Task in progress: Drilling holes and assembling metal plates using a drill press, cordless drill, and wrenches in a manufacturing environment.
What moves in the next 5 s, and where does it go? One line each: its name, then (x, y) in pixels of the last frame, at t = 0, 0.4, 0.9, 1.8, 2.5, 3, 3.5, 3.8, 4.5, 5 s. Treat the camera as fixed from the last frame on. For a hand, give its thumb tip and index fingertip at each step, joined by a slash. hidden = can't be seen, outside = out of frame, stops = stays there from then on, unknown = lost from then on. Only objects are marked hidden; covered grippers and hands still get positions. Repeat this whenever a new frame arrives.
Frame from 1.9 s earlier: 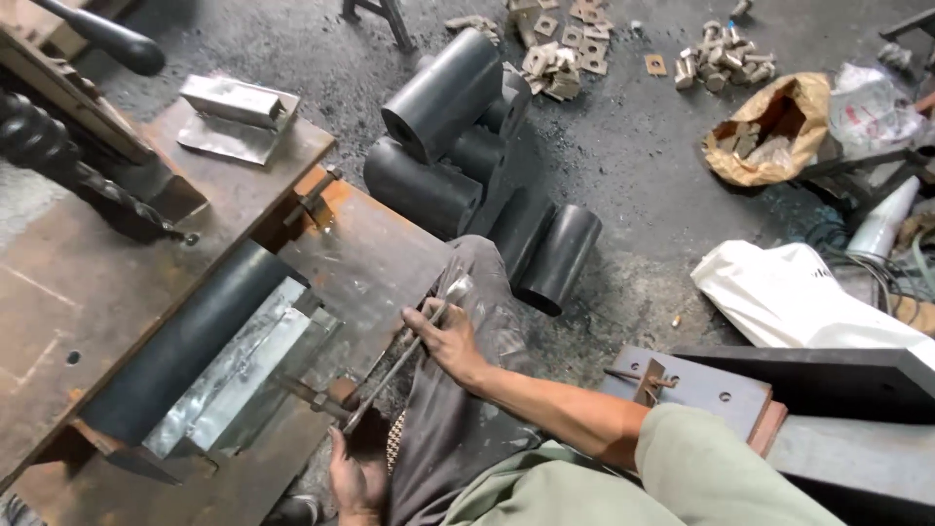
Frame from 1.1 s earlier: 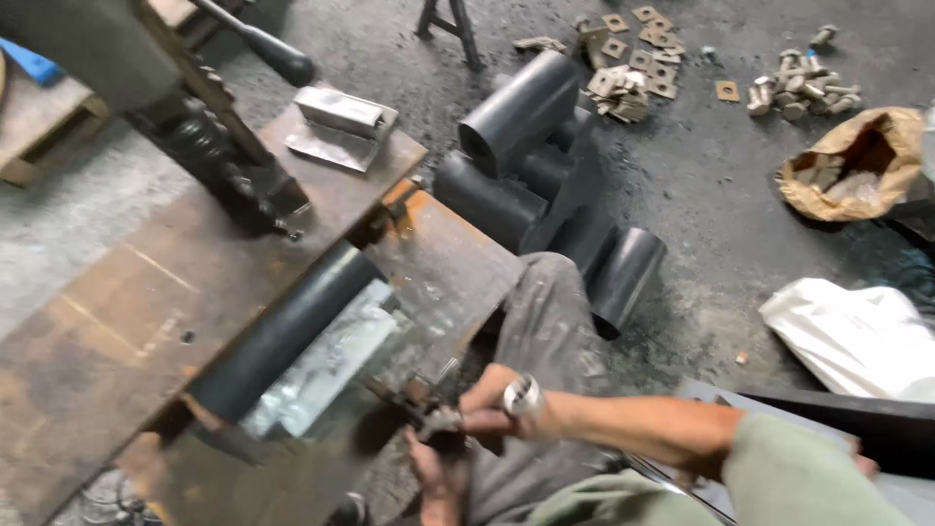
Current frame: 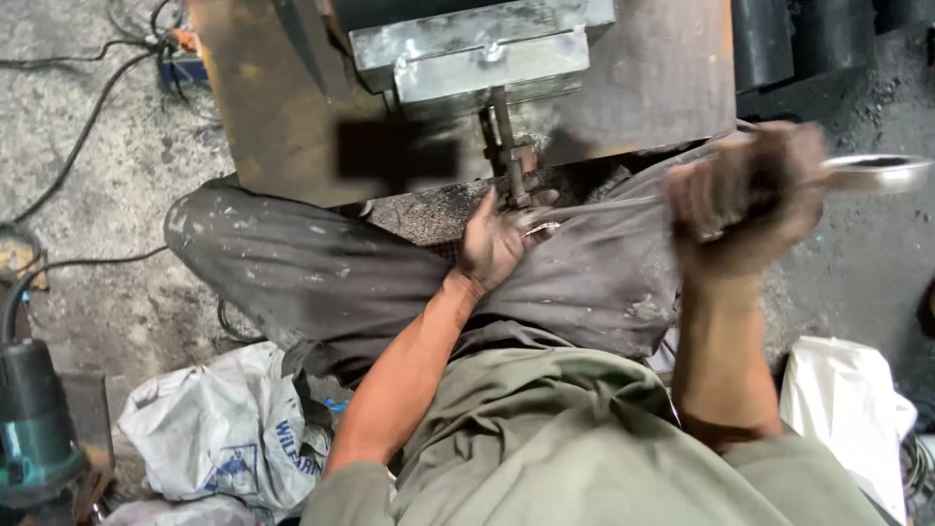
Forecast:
silver combination wrench: (701, 194) (684, 186) (666, 216) (736, 181) (665, 177) (545, 261) (677, 215) (773, 200) (720, 168) (667, 155)
dark steel clamp bolt: (510, 153) (514, 148) (510, 150) (507, 153) (516, 146) (521, 136) (525, 134) (509, 132) (523, 150) (523, 131)
left hand: (491, 184)/(535, 178) (496, 188)/(536, 185) (500, 187)/(538, 180) (493, 185)/(533, 186) (502, 181)/(541, 180) (520, 187)/(550, 180) (518, 177)/(541, 178) (550, 162)/(542, 182) (508, 156)/(549, 171) (502, 162)/(549, 160)
right hand: (807, 157)/(739, 212) (814, 138)/(774, 187) (731, 178)/(706, 222) (897, 117)/(820, 174) (782, 117)/(752, 160) (577, 252)/(555, 247) (669, 210)/(664, 194) outside/(909, 221) (897, 123)/(841, 166) (790, 91)/(762, 134)

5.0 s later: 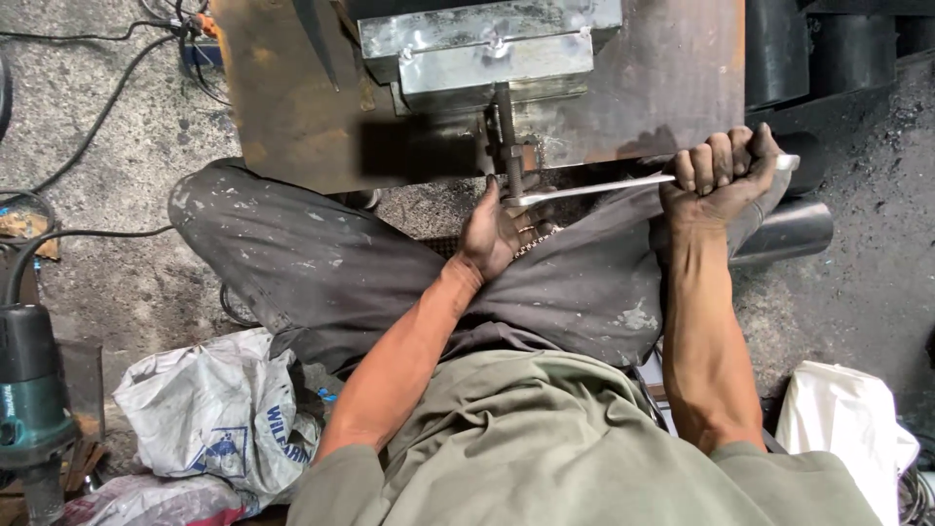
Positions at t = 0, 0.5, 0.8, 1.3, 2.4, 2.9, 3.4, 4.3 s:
silver combination wrench: (650, 181) (418, 249) (397, 293) (766, 198) (753, 153) (746, 200) (715, 210) (720, 12)
dark steel clamp bolt: (510, 149) (514, 154) (509, 166) (503, 161) (514, 160) (511, 173) (512, 189) (512, 195)
left hand: (489, 178)/(537, 178) (488, 188)/(536, 192) (489, 185)/(530, 193) (514, 192)/(521, 211) (513, 189)/(529, 203) (498, 186)/(525, 186) (498, 196)/(518, 202) (495, 196)/(519, 209)
right hand: (772, 127)/(743, 167) (317, 287)/(331, 263) (371, 304)/(339, 252) outside/(884, 192) (838, 155)/(801, 165) (801, 243)/(780, 222) (774, 269)/(732, 249) (694, 92)/(720, 57)

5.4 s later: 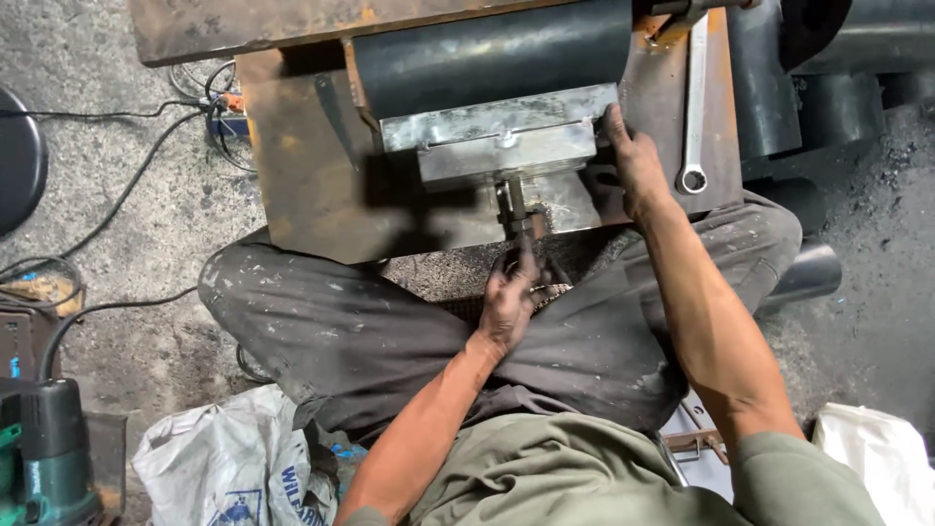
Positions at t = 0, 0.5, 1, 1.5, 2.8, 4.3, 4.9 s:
silver combination wrench: (697, 95) (697, 95) (697, 95) (697, 95) (734, 117) outside outside
welded silver metal block: (504, 140) (498, 150) (491, 155) outside outside stops
black D-shaped rubber fender: (494, 61) (494, 61) (494, 61) (494, 61) (494, 61) (494, 61) (526, 49)
dark steel clamp bolt: (522, 231) (524, 236) (531, 232) (545, 239) (534, 227) stops
left hand: (518, 254)/(538, 253) (529, 267)/(535, 269) (528, 261)/(545, 254) (544, 259)/(565, 260) (519, 254)/(534, 259) (531, 256)/(543, 260) (532, 250)/(525, 263)
right hand: (618, 104)/(595, 134) (606, 93)/(581, 122) (604, 89)/(598, 105) outside (725, 180)/(733, 190) (774, 35)/(771, 56) (603, 60)/(604, 64)

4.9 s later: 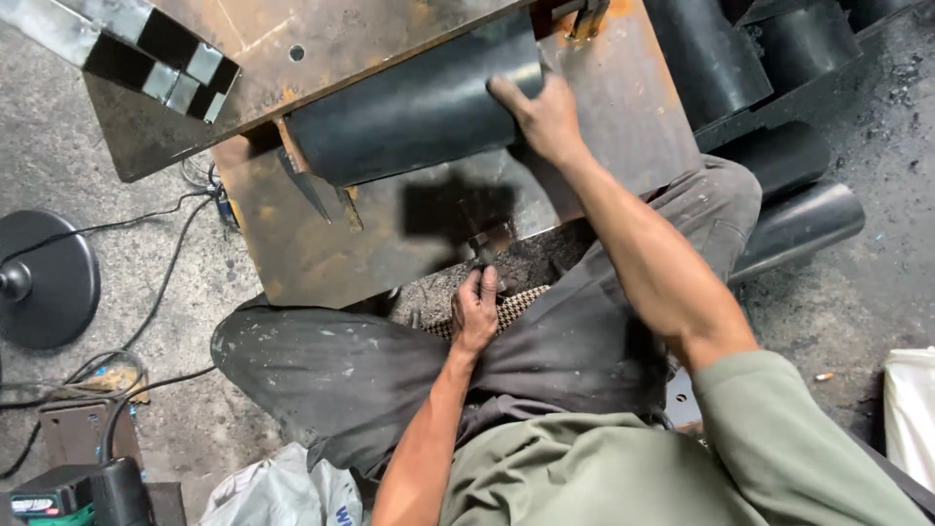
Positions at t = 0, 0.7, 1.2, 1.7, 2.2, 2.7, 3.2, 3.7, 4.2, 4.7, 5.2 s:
black D-shaped rubber fender: (416, 102) (578, 137) (574, 150) (661, 86) (625, 129) (598, 161) (605, 168) (604, 180) (609, 168) (603, 187) (586, 181)
dark steel clamp bolt: (479, 251) (497, 261) stops
left hand: (491, 273)/(493, 284) (478, 269)/(436, 253) (503, 196)/(480, 168) (779, 98)/(707, 66) (646, 140)/(592, 117) (534, 194)/(495, 181) (527, 152)/(509, 114) (430, 145)/(425, 157) (514, 203)/(481, 156) (609, 244)/(614, 162) (624, 172)/(578, 97)
right hand: (493, 90)/(504, 89) (685, 144)/(672, 163) (709, 181)/(674, 186) (701, 202)/(659, 179) (742, 184)/(696, 157) (753, 170)/(693, 173) (753, 180)/(698, 182) (755, 191)/(710, 179) (756, 179)/(716, 151) (748, 208)/(722, 201) (747, 196)/(686, 184)

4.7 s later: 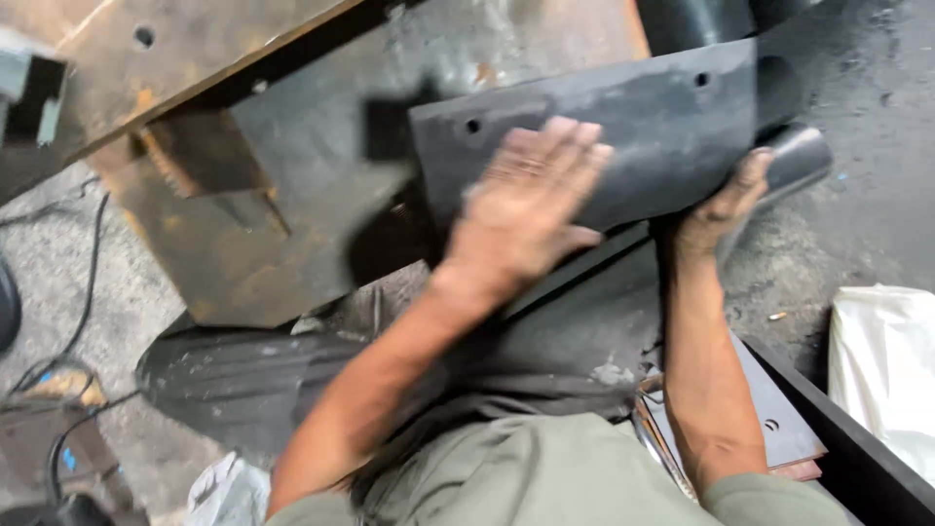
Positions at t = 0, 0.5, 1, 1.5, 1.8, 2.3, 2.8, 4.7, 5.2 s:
black D-shaped rubber fender: (587, 143) (547, 154) (519, 149) (574, 144) (582, 130) (620, 130) (574, 126) (576, 144) (594, 172)
measuring tape strip: hidden hidden hidden hidden hidden hidden hidden (683, 210) (606, 154)
left hand: (591, 240)/(596, 142) (610, 145)/(549, 46) (681, 189)/(689, 93) (479, 206)/(417, 171) (467, 195)/(434, 178) (492, 226)/(457, 196) (482, 220)/(457, 192) (488, 249)/(423, 184) (393, 196)/(417, 203)
right hand: (759, 167)/(728, 151) (761, 165)/(687, 143) (742, 167)/(693, 151) (755, 163)/(710, 145) (704, 167)/(762, 138) (791, 137)/(765, 100) (767, 129)/(721, 124) (915, 173)/(907, 183) (847, 86)/(848, 87)

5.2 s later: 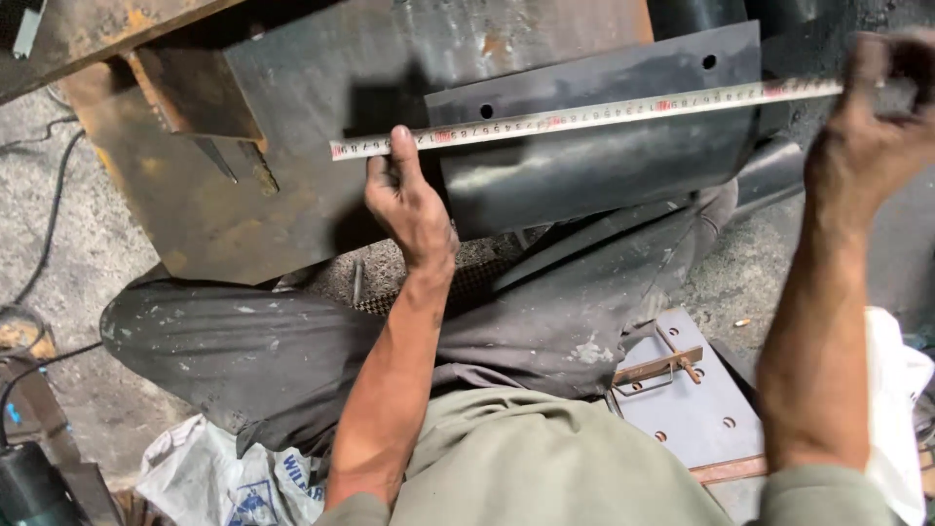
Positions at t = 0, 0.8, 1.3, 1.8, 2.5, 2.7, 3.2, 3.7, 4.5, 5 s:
black D-shaped rubber fender: (596, 131) (596, 131) (596, 131) (596, 131) (596, 131) (596, 131) (596, 131) (602, 114) (582, 113) (577, 123)
measuring tape strip: (621, 113) (619, 99) (616, 96) (619, 96) (575, 113) (568, 113) (620, 160) (705, 233) outside outside
left hand: (398, 137)/(420, 150) (397, 135)/(422, 163) (396, 128)/(415, 173) (399, 129)/(418, 168) (401, 138)/(422, 160) (402, 141)/(424, 161) (428, 180)/(442, 165) (512, 162)/(476, 123) (500, 153)/(452, 114) (478, 168)/(453, 142)
right hand: (861, 64)/(859, 66) (800, 55)/(774, 77) (802, 55)/(778, 84) (807, 48)/(781, 80) (809, 47)/(784, 65) (814, 48)/(788, 64) (877, 135)/(836, 139) unknown

